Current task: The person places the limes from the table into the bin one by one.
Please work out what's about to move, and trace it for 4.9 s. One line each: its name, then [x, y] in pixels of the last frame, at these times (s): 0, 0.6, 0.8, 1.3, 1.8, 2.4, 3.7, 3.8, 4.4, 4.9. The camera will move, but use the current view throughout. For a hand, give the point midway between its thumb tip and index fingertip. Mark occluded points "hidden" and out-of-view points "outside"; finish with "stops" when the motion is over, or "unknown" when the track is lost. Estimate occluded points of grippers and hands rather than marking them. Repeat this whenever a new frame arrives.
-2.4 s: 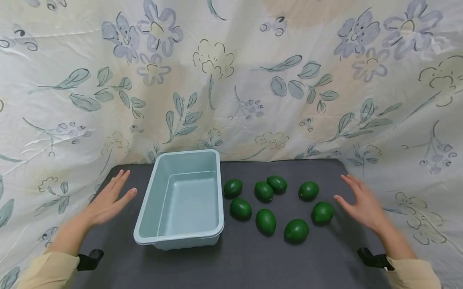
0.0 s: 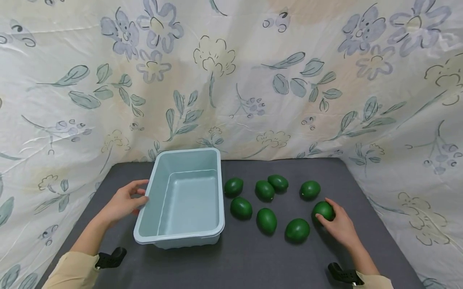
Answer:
green lime: [323, 212] [324, 207] [322, 204] [310, 196] [294, 192] [273, 186] [233, 170] [227, 170] [205, 172] [189, 173]
right hand: [325, 208] [325, 203] [322, 199] [309, 192] [293, 188] [271, 183] [231, 166] [226, 166] [205, 166] [191, 167]

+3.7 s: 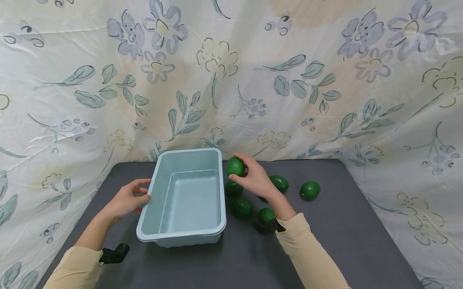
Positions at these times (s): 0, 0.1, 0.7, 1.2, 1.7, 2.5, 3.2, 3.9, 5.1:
green lime: [236, 168] [230, 168] [209, 169] [194, 169] [193, 179] stops
right hand: [233, 165] [228, 166] [207, 165] [193, 167] [191, 164] [217, 169] [258, 183] [294, 200] [293, 223]

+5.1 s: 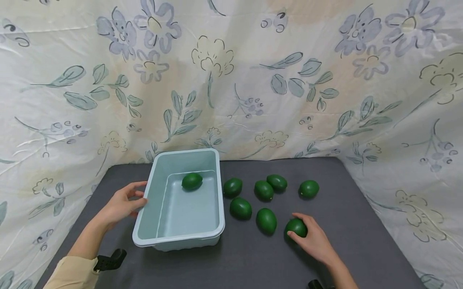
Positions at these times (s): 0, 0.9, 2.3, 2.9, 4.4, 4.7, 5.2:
green lime: [296, 230] [293, 215] [246, 169] [222, 164] [179, 172] [204, 185] [204, 185]
right hand: [292, 224] [289, 210] [242, 165] [217, 160] [173, 169] [174, 165] [184, 163]

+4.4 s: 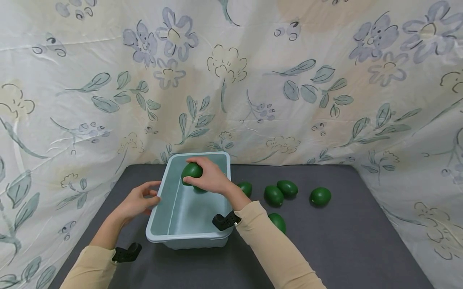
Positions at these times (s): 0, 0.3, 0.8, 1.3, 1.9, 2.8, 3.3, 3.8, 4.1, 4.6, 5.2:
green lime: [192, 173] [215, 188] stops
green lime: [276, 224] [276, 224] [276, 224] [276, 224] [276, 224] [276, 224] [274, 224] [273, 225] [274, 224] [274, 216] [271, 203]
right hand: [186, 170] [187, 167] [196, 164] [216, 168] [249, 185] [270, 209] [273, 217] [271, 221] [271, 221] [272, 213] [268, 200]

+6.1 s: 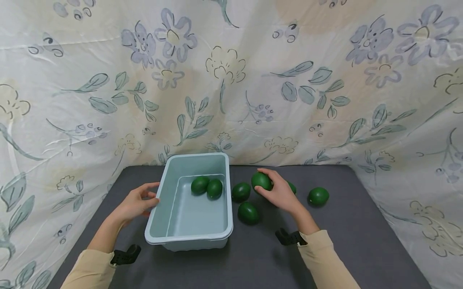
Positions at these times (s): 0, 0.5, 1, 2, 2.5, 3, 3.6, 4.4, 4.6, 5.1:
green lime: [262, 182] [251, 176] [237, 169] [208, 167] [199, 170] [199, 179] [201, 207] stops
right hand: [258, 179] [248, 172] [233, 165] [205, 163] [195, 167] [193, 168] [206, 165] [236, 178] [240, 182] [245, 194]

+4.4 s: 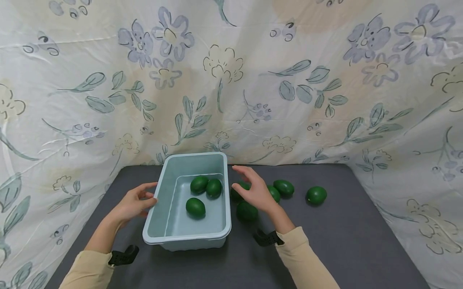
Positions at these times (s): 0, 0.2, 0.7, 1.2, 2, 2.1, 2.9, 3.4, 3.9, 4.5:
green lime: [247, 211] [247, 211] [247, 211] [247, 211] [246, 211] [246, 211] [248, 202] [249, 194] [250, 186] [247, 177]
right hand: [234, 177] [238, 181] [243, 194] [244, 203] [243, 208] [243, 208] [244, 199] [246, 191] [247, 182] [244, 173]

